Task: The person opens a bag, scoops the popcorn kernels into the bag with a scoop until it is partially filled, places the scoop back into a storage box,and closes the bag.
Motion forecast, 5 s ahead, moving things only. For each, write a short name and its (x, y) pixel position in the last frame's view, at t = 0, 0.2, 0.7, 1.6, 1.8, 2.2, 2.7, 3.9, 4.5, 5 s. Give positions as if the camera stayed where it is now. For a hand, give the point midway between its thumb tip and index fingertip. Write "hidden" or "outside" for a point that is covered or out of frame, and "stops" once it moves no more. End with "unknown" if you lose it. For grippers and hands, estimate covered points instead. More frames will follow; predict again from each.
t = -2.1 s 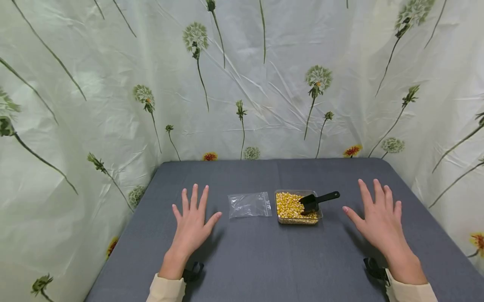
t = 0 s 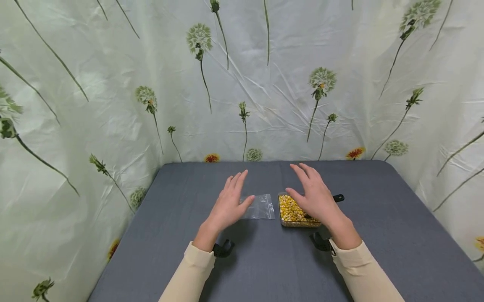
small clear plastic zip bag: (257, 207) (257, 207) (257, 207) (259, 203) (259, 203) (261, 200) (265, 195) (266, 191) (266, 193) (266, 195)
left hand: (249, 184) (251, 187) (257, 198) (249, 209) (248, 209) (250, 207) (254, 205) (257, 202) (255, 200) (259, 197)
right hand: (288, 178) (284, 181) (276, 186) (269, 194) (268, 195) (268, 195) (269, 191) (268, 192) (269, 193) (268, 189)

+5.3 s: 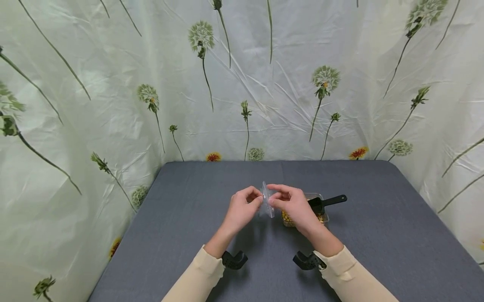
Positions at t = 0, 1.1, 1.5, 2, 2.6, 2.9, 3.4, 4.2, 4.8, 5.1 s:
left hand: (261, 199) (261, 205) (260, 204) (258, 204) (262, 200) (263, 199) (263, 199) (259, 205) (250, 207) (247, 209)
right hand: (266, 194) (261, 204) (262, 205) (263, 207) (264, 202) (265, 200) (265, 202) (274, 205) stops

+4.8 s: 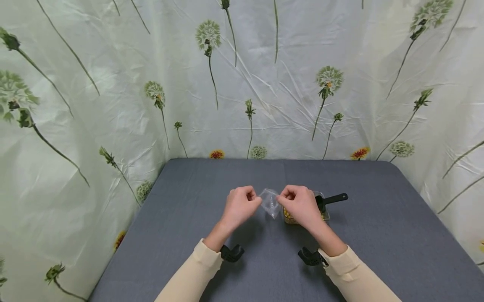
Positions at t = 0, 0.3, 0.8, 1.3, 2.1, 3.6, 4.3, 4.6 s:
left hand: (252, 203) (249, 205) (248, 205) (254, 197) (273, 202) stops

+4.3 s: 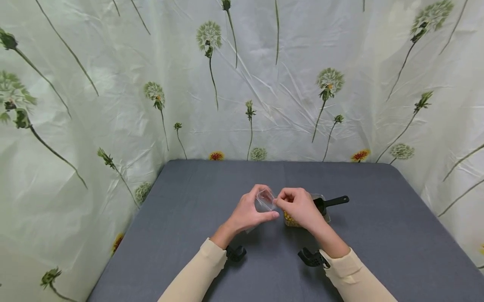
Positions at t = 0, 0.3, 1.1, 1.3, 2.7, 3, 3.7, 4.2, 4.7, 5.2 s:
right hand: (275, 204) (276, 204) (276, 205) (280, 204) (325, 198) (327, 202) (325, 206) (327, 208) stops

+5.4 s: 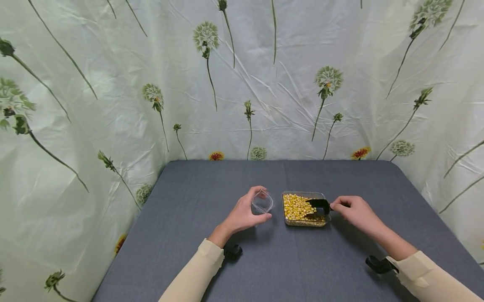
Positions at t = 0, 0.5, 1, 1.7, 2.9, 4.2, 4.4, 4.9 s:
black plastic scoop: (322, 207) (322, 203) (323, 201) (318, 196) (285, 197) (276, 198) (274, 199) (271, 200)
right hand: (330, 207) (333, 204) (334, 203) (329, 198) (295, 197) (285, 196) (282, 198) (278, 201)

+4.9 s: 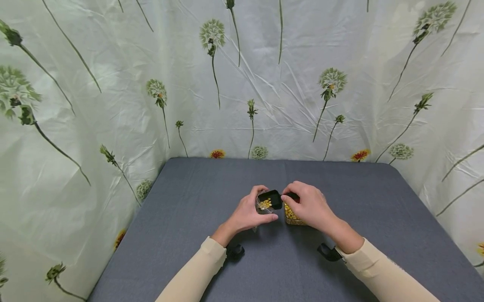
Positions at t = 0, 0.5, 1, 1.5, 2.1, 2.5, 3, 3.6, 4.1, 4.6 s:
black plastic scoop: (274, 199) (274, 198) (272, 197) (272, 195) (274, 194) (273, 194) (280, 192) (301, 195) (312, 205) (324, 203)
right hand: (280, 199) (280, 200) (279, 198) (279, 195) (280, 197) (280, 197) (289, 195) (309, 197) (319, 206) (331, 203)

